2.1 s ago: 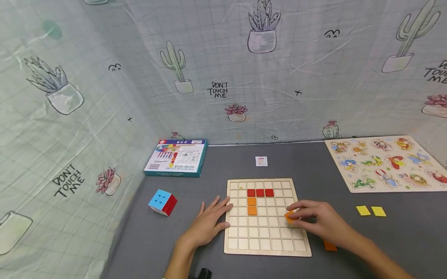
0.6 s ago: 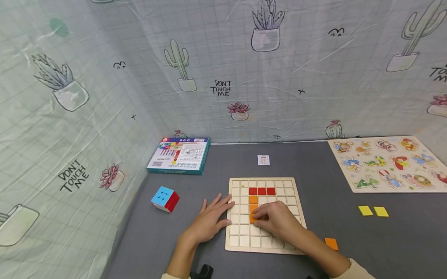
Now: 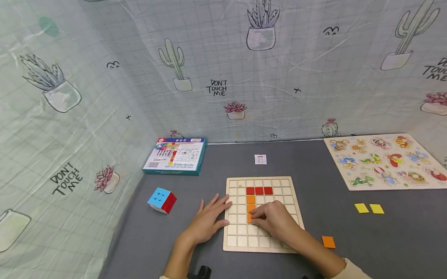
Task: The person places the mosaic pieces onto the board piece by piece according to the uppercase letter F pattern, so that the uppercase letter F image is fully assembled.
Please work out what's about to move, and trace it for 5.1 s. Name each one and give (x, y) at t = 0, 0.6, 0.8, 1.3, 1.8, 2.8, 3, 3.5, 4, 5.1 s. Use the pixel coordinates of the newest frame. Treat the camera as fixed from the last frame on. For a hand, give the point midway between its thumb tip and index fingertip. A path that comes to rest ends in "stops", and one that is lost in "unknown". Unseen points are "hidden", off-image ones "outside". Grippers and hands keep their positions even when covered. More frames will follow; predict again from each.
orange square tile: (328, 242) (328, 242) (328, 242) (328, 242) (328, 242) (319, 232) (302, 224) (263, 220) (253, 228) (251, 228)
right hand: (250, 221) (250, 222) (258, 219) (308, 231) (328, 250) (317, 238) (301, 229) (262, 224) (251, 231) (249, 231)

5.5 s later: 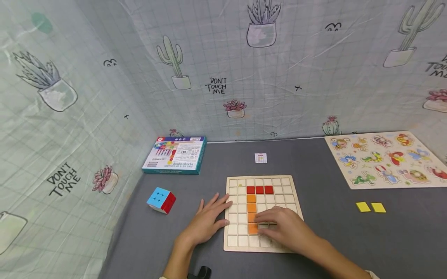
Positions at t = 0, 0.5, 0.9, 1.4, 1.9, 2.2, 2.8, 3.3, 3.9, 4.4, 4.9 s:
yellow square tile: (363, 207) (363, 207) (363, 207) (363, 207) (354, 206) (341, 208) (324, 208) (308, 208) (297, 208) (274, 208) (261, 208)
right hand: (256, 228) (319, 207) (351, 207) (357, 211) (348, 209) (335, 210) (320, 211) (307, 212) (296, 212) (273, 212) (260, 211)

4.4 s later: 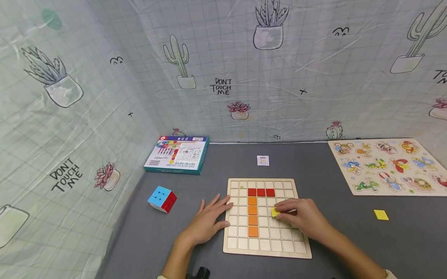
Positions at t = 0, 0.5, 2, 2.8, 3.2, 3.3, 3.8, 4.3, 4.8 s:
yellow square tile: (275, 212) (262, 210) stops
yellow square tile: (381, 215) (381, 215) (381, 215) (381, 215) (381, 216) (381, 216) (366, 206) (336, 207) (289, 210)
right hand: (275, 215) (261, 214) (295, 217) (375, 217) (378, 218) (378, 219) (363, 210) (333, 209) (288, 212)

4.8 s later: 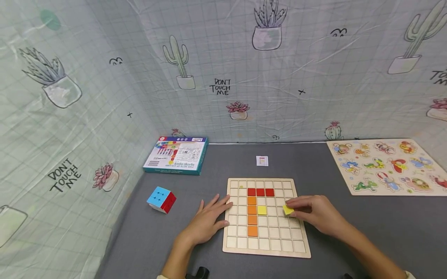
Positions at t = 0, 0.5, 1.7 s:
yellow square tile: (288, 209) (272, 209) hidden
right hand: (288, 212) (271, 212) unknown

